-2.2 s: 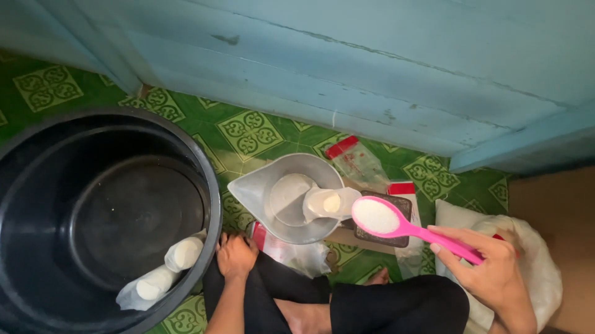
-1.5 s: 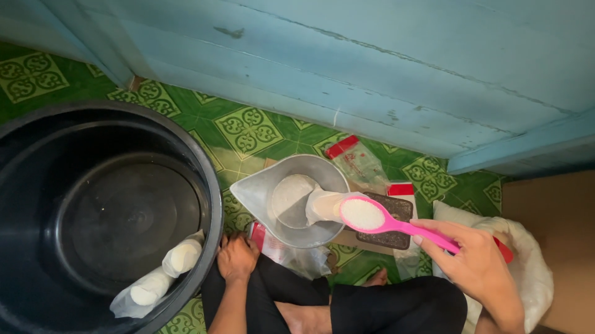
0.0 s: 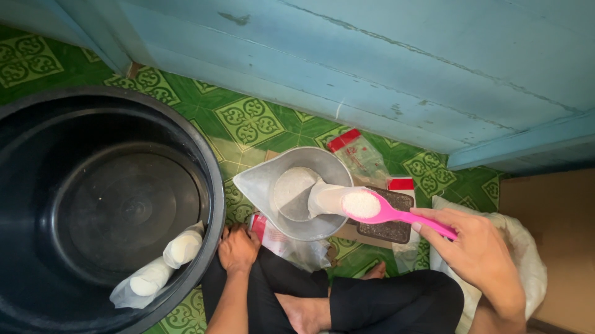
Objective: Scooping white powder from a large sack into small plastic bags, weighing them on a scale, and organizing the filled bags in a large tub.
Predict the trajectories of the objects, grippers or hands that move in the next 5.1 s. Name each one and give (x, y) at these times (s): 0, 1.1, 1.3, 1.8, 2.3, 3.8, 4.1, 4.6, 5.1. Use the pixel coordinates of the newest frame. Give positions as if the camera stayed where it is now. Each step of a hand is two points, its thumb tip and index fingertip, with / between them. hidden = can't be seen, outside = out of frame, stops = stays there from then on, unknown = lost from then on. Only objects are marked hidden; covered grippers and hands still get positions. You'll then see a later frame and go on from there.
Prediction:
pink plastic spoon: (390, 213) (395, 214) (396, 214) (396, 214) (396, 213) (408, 214) (441, 235) (497, 276) (501, 286)
left hand: (249, 232)/(245, 234) (248, 231)/(246, 233) (249, 231)/(246, 234) (249, 231)/(246, 234) (250, 230)/(246, 232) (249, 226)/(247, 228) (247, 224)/(243, 226) (235, 217)/(226, 219) (241, 232)/(234, 220)
right hand: (421, 230)/(417, 213) (423, 230)/(420, 215) (424, 230)/(421, 214) (422, 229)/(420, 215) (421, 225)/(421, 213) (439, 231)/(441, 218) (473, 266)/(474, 249) (509, 306)/(519, 304) (510, 304)/(517, 306)

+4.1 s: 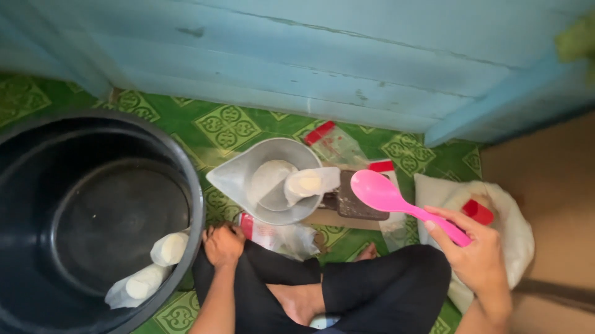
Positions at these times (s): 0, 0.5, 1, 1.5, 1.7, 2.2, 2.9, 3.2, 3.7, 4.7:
pink plastic spoon: (403, 206) (475, 243) (490, 256) (473, 238) (464, 235) (472, 250) stops
left hand: (233, 228)/(230, 230) (222, 223)/(214, 226) (231, 238)/(223, 227) (246, 244)/(238, 228) (254, 248)/(247, 239) (289, 248)/(290, 241) (315, 201)/(314, 185) (311, 194)/(306, 189) stops
right hand: (431, 229)/(431, 213) (487, 270)/(498, 266) (498, 272)/(506, 273) (474, 244)/(482, 246) (466, 243)/(472, 244) (436, 230)/(433, 220) (312, 185)/(315, 166) (308, 163)/(316, 159) (312, 169)/(311, 156) (322, 159)/(321, 156)

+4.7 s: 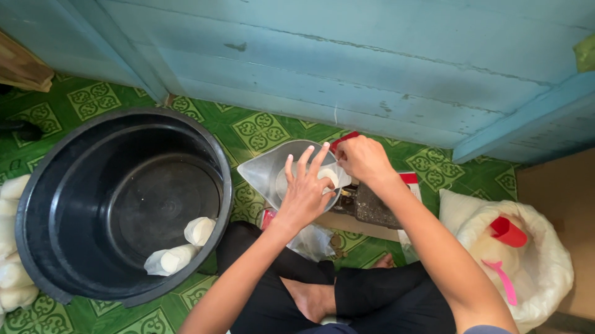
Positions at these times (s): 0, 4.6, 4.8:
pink plastic spoon: (502, 276) (516, 259) (538, 270)
left hand: (331, 195)/(327, 189) (292, 271)/(297, 261) (306, 257)/(305, 249)
right hand: (342, 163)/(343, 161) (522, 285)/(520, 279) (550, 300)/(553, 292)

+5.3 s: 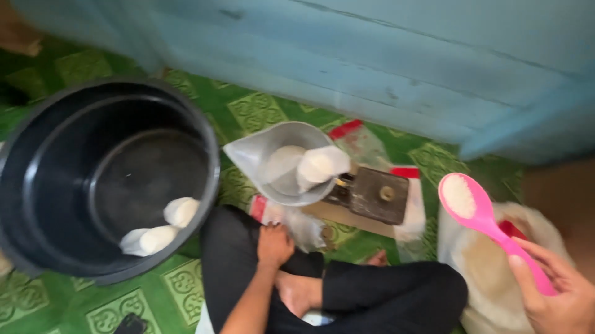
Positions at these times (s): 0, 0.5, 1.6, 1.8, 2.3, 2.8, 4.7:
pink plastic spoon: (493, 229) (391, 186) (340, 153) (335, 148) (328, 138) (351, 148) (519, 262)
left hand: (289, 238)/(285, 233) (288, 231)/(284, 227) (287, 229)/(284, 226) (287, 229)/(284, 226) stops
right hand: (514, 265)/(520, 247) (418, 213)/(417, 189) (358, 156)/(361, 152) (350, 147)/(356, 148) (343, 138)/(353, 144) (369, 153)/(371, 151) (509, 277)/(513, 268)

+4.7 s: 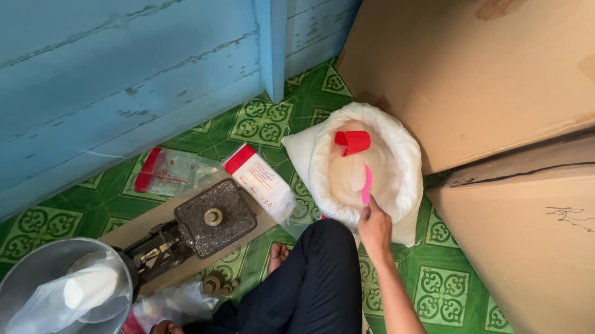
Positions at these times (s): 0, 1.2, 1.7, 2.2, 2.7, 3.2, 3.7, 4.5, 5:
pink plastic spoon: (366, 188) (361, 194) (366, 192) (369, 193) (342, 206) (153, 293) (92, 315) (57, 329) (42, 333)
right hand: (367, 209)/(368, 195) (375, 211)/(367, 209) (373, 213)/(372, 200) (379, 215)/(381, 201) (367, 228)/(368, 210) (182, 306)/(166, 287) (106, 320)/(109, 295) outside/(80, 309) outside/(67, 312)

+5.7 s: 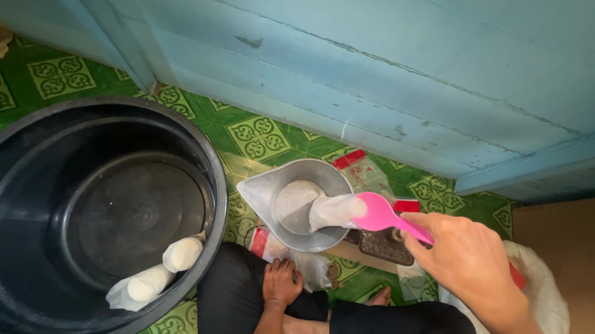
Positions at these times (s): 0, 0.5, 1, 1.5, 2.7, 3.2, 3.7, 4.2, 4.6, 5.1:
pink plastic spoon: (390, 219) (385, 220) (372, 215) (375, 217) (362, 220) (373, 227) (389, 231) (396, 235) stops
right hand: (409, 238)/(409, 217) (404, 245)/(397, 228) (394, 243)/(384, 221) (410, 257)/(390, 231) (380, 241)/(378, 229) (389, 246)/(389, 230) (408, 259)/(409, 237) (415, 258)/(414, 240) stops

